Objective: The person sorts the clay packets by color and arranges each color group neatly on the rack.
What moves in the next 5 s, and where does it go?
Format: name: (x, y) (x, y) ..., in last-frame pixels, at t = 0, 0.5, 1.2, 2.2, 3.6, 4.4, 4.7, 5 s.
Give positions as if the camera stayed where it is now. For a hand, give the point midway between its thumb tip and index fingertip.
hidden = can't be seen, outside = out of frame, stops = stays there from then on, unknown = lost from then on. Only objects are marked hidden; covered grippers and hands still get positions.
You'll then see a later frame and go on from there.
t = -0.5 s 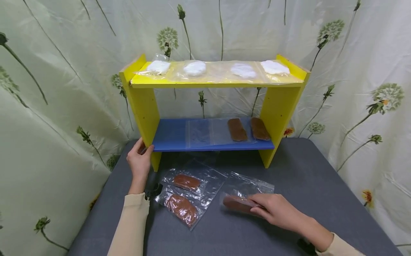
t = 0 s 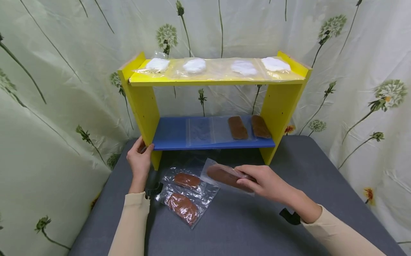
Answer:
brown clay in clear zip bag: (227, 176) (213, 149) (207, 127) (209, 129) stops
left hand: (146, 138) (146, 138) (146, 138) (146, 138) (146, 139) (167, 163) (178, 174) (181, 179)
right hand: (235, 182) (224, 150) (217, 124) (213, 126) (261, 125) (284, 132) (279, 136) (275, 139)

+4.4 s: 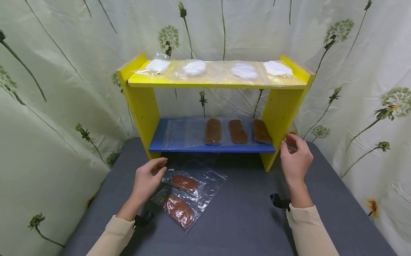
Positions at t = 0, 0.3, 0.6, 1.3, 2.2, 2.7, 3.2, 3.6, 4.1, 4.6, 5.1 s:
brown clay in clear zip bag: (187, 181) (187, 181) (188, 181) (188, 181) (189, 178) (191, 176) (191, 170) (192, 165) (193, 150) (185, 138) (177, 133)
left hand: (164, 165) (175, 176) (179, 181) (183, 184) (181, 180) (183, 179) (182, 173) (182, 165) (180, 150) (170, 136) (164, 131)
right hand: (285, 138) (279, 142) (276, 144) stops

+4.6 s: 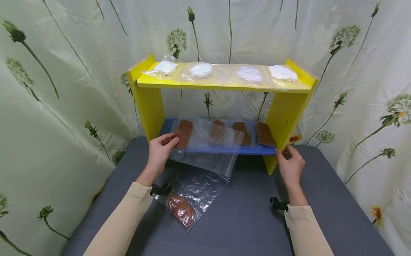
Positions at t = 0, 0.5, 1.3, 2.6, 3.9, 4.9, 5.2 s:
brown clay in clear zip bag: (189, 138) (182, 133) (176, 132) (173, 131) stops
left hand: (175, 136) (169, 130) (174, 139) (172, 136) (174, 146) (179, 196) (178, 205)

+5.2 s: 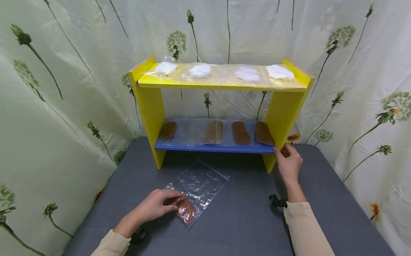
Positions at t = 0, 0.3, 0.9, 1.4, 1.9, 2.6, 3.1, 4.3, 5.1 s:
brown clay in clear zip bag: (187, 204) (187, 204) (186, 202) (190, 200) (187, 190) (193, 184) (195, 169) (193, 126) (193, 130)
left hand: (178, 203) (178, 207) (178, 206) (181, 203) (185, 196) (184, 183) (185, 167) (182, 121) (188, 130)

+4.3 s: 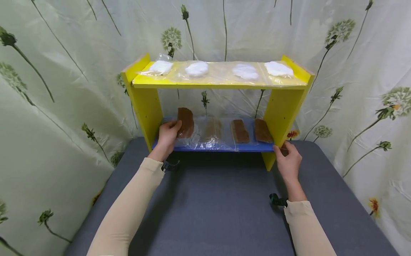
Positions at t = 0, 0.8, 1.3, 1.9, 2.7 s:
left hand: (179, 121) (185, 130) (188, 134) stops

